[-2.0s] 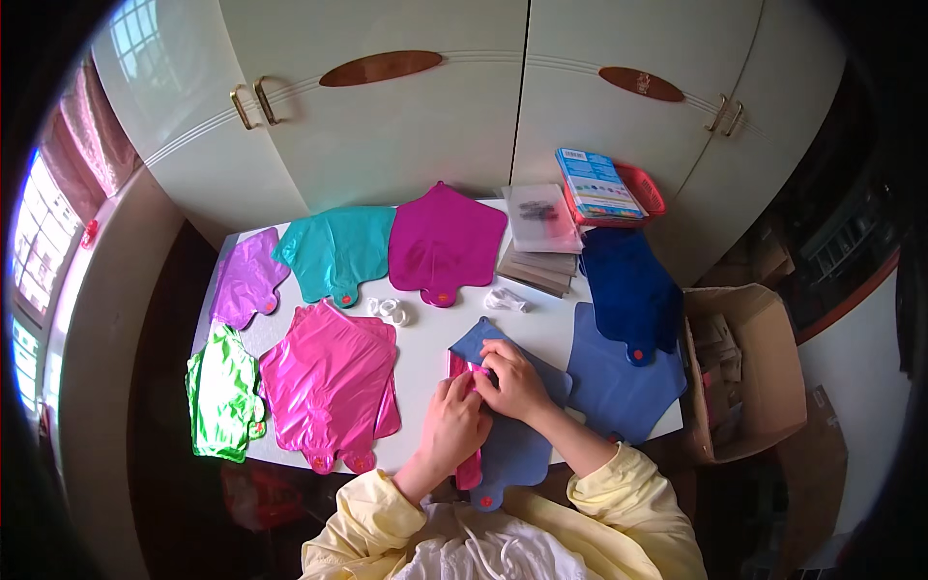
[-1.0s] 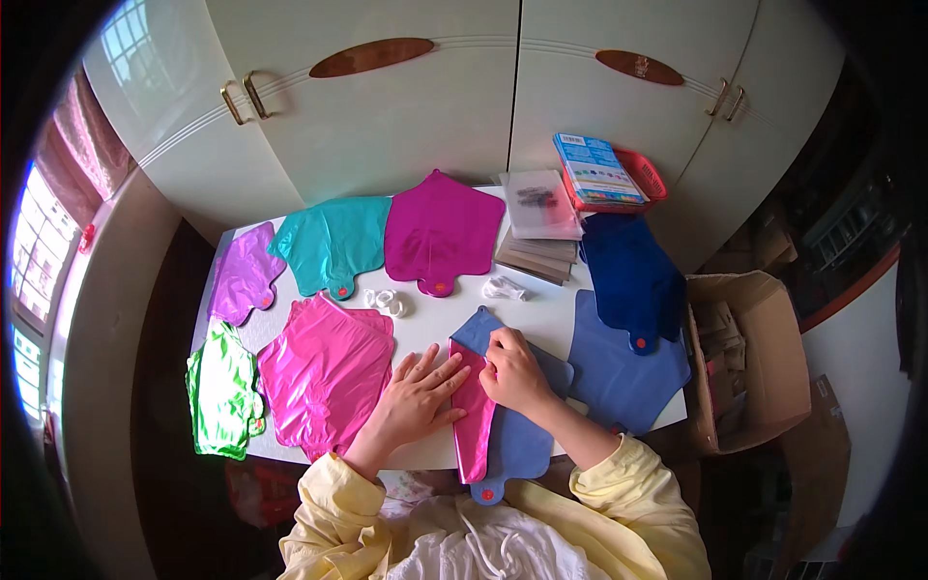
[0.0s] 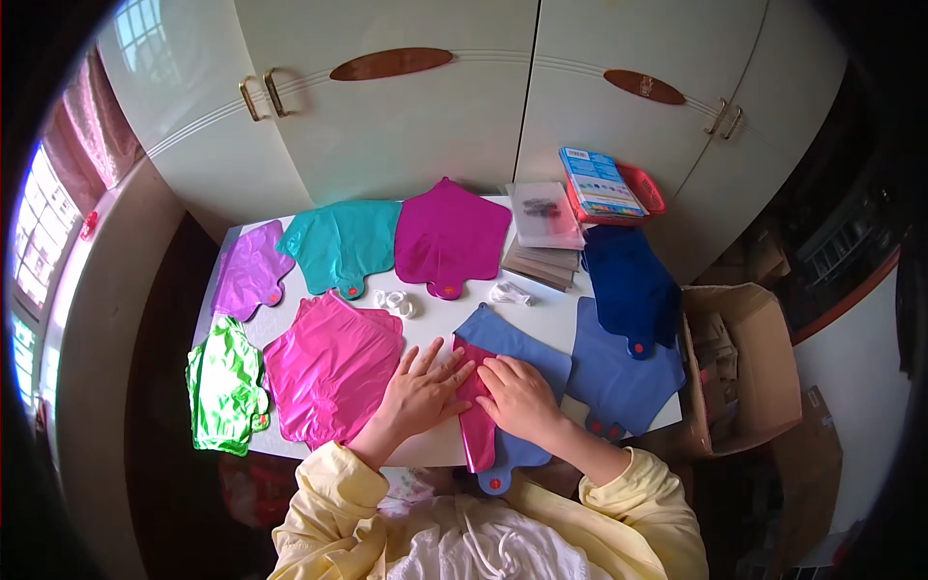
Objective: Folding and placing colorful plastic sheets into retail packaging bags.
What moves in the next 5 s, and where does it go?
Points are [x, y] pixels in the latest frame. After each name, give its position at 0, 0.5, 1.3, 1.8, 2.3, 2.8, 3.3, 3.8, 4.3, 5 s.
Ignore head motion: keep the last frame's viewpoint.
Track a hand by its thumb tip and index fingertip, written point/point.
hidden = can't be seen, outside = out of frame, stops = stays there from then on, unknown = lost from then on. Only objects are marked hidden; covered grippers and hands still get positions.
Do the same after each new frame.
left hand: [468, 404]/[472, 361] [456, 378]/[458, 339] [463, 421]/[458, 345] [471, 462]/[462, 372] [465, 426]/[460, 341] [470, 437]/[470, 354] [468, 440]/[484, 358] [469, 440]/[493, 365] [473, 443]/[498, 368] unknown
right hand: [480, 399]/[484, 368] [477, 404]/[481, 360] [478, 412]/[482, 359] [481, 448]/[485, 361] [481, 457]/[485, 361] [480, 456]/[485, 360] [494, 469]/[489, 380] [522, 352]/[538, 329] [520, 345]/[520, 336] [539, 365]/[556, 356]

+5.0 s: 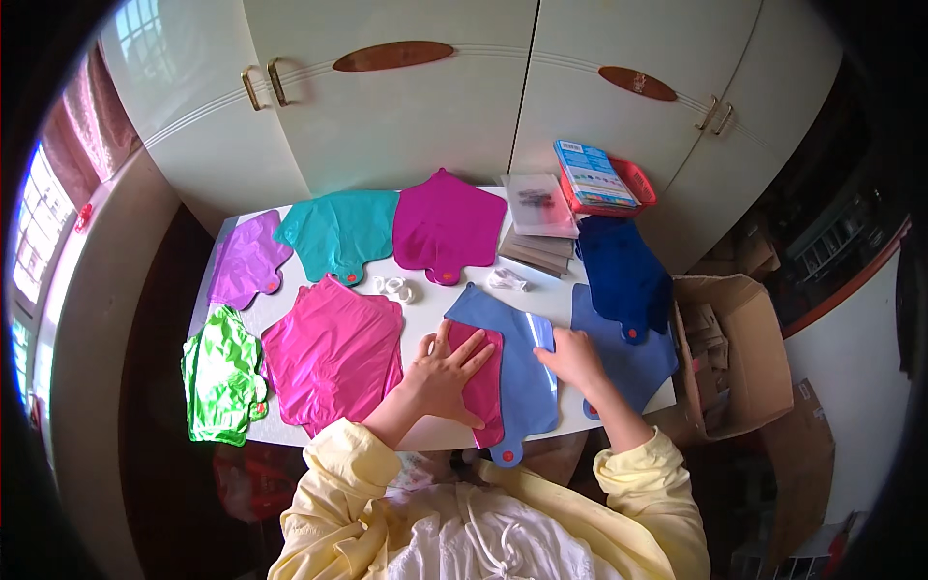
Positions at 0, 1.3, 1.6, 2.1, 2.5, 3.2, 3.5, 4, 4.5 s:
pink and blue foil balloon sheets: [508, 370] [490, 363] [487, 362] [486, 361] [488, 361] [487, 365] [488, 366] [492, 373] [492, 375]
right hand: [536, 350]/[552, 342] [488, 405]/[485, 373] [490, 404]/[485, 374] unknown

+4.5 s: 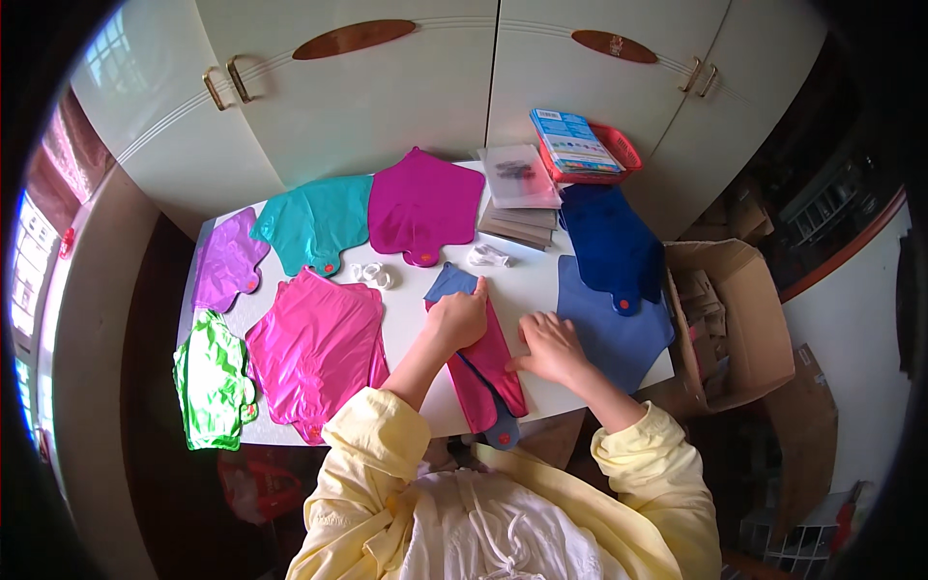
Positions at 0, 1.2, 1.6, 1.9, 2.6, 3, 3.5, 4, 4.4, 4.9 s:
pink and blue foil balloon sheets: [480, 357] [481, 352] [472, 349] stops
left hand: [474, 309]/[478, 277] [470, 336]/[471, 308] [470, 413]/[461, 367] [494, 422]/[461, 357] [457, 348]/[430, 329] [457, 351]/[435, 353] [460, 353]/[437, 354] [461, 359]/[439, 358] stops
right hand: [508, 364]/[527, 337] [486, 396]/[490, 381] [491, 386]/[488, 375] [486, 389]/[481, 375] [485, 388]/[476, 373] [485, 380]/[474, 369] [483, 383]/[477, 375] [483, 378]/[480, 363] [485, 374]/[488, 353] [487, 373]/[495, 351]

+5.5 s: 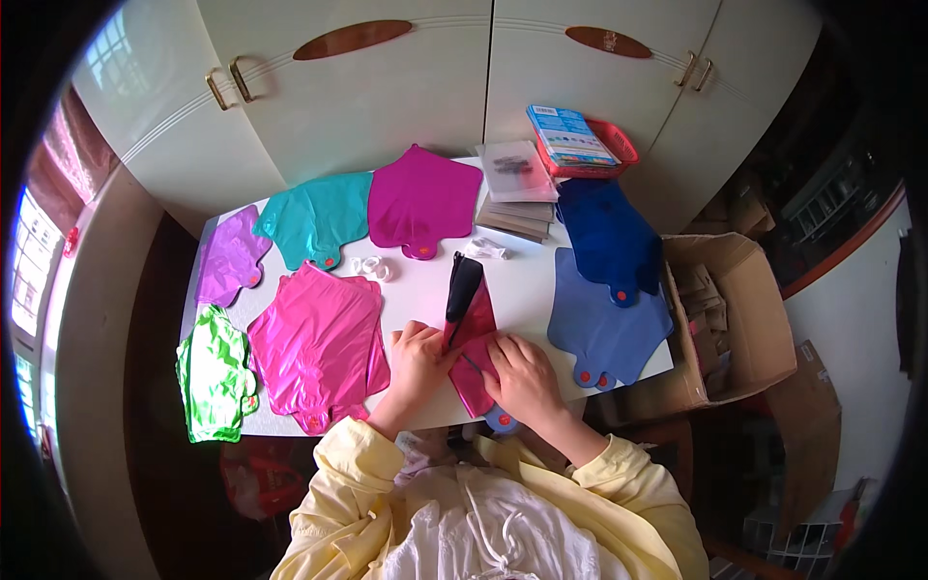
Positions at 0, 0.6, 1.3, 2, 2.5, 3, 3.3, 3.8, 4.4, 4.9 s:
pink and blue foil balloon sheets: [471, 341] [460, 331] [462, 328] [471, 352] [494, 365] [493, 370] [496, 371] [494, 370] stops
left hand: [460, 352]/[440, 354] [444, 345]/[428, 342] [452, 343]/[438, 334] [444, 352]/[448, 341] [445, 362]/[457, 345] [438, 370]/[461, 345] [437, 372]/[459, 346] [434, 394]/[441, 369] [445, 400]/[445, 370] [449, 399]/[436, 351]
right hand: [488, 372]/[492, 342] [485, 363]/[482, 330] [486, 360]/[480, 338] [486, 362]/[488, 332] [493, 371]/[489, 336] [507, 337]/[481, 320] [501, 347]/[477, 345] stops

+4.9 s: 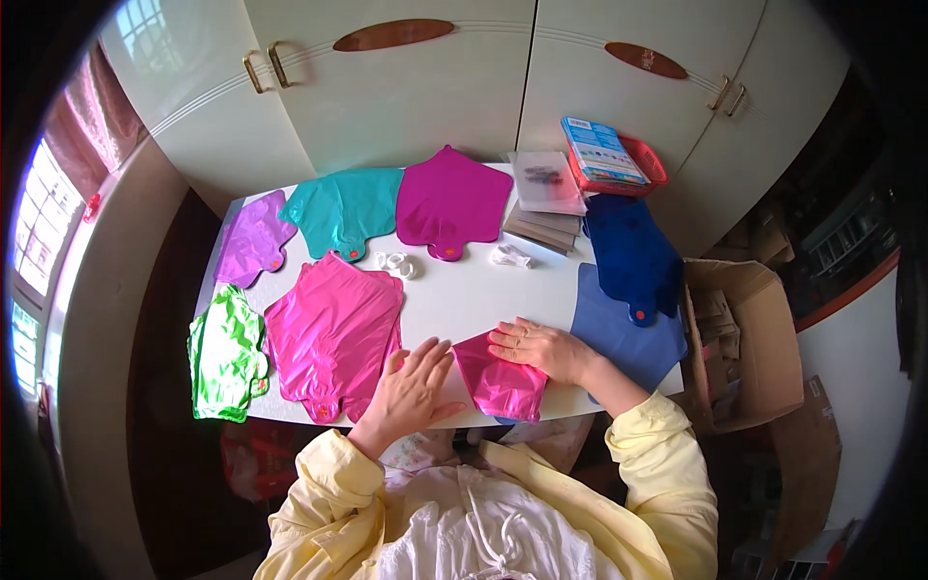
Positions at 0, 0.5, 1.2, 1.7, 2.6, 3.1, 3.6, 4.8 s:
pink and blue foil balloon sheets: [503, 376] [501, 378] [481, 387] [484, 389] [483, 393] [481, 388] [478, 388] [480, 396]
left hand: [461, 402]/[453, 352] [465, 413]/[464, 358] [464, 429]/[454, 371] [460, 423]/[469, 387] [451, 405]/[448, 403] [448, 399]/[445, 398] [444, 398]/[443, 400] [439, 388]/[440, 385]
right hand: [520, 357]/[492, 347] [521, 376]/[491, 348] [497, 408]/[480, 359] [495, 412]/[474, 371] [509, 402]/[501, 402] [513, 382]/[509, 378] [501, 394]/[507, 383] [509, 382]/[512, 391]

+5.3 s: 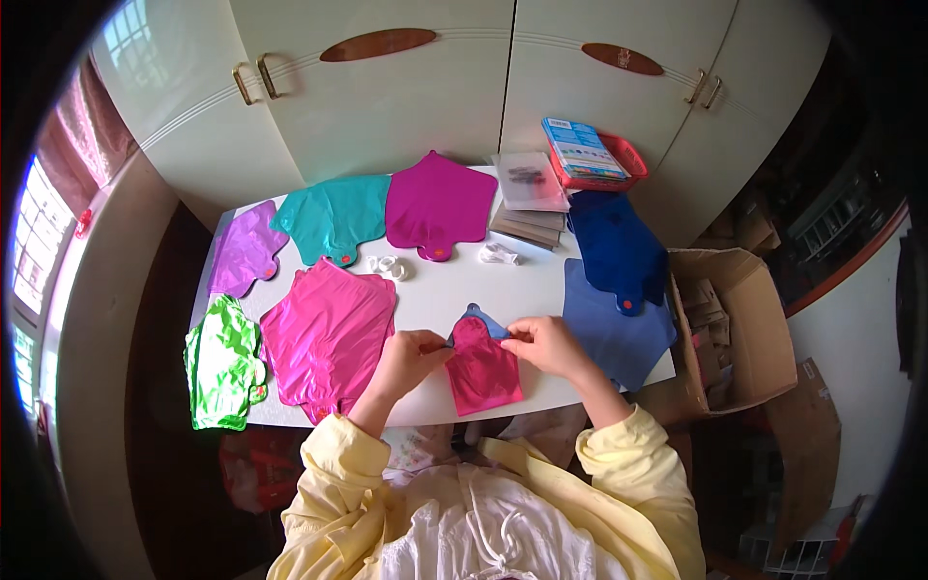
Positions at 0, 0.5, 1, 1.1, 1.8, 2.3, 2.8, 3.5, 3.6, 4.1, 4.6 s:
pink and blue foil balloon sheets: [483, 364] [494, 362] [494, 368] [496, 366] [496, 363] [500, 367] [502, 362] [491, 371] stops
left hand: [449, 352]/[446, 348] [452, 354]/[454, 346] [459, 375]/[460, 369] [460, 377]/[461, 373] [460, 373]/[462, 353] [500, 402]/[491, 355] [500, 402]/[490, 355] [473, 290]/[476, 278] [481, 265]/[482, 257] [493, 262]/[494, 254] [516, 245]/[513, 248]
right hand: [503, 344]/[505, 338] [514, 325]/[512, 322] [501, 343]/[487, 326] [500, 343]/[496, 329] [504, 348]/[503, 339] [512, 345]/[505, 332] [519, 336]/[514, 312] [481, 408]/[479, 354] [483, 405]/[485, 352] stops

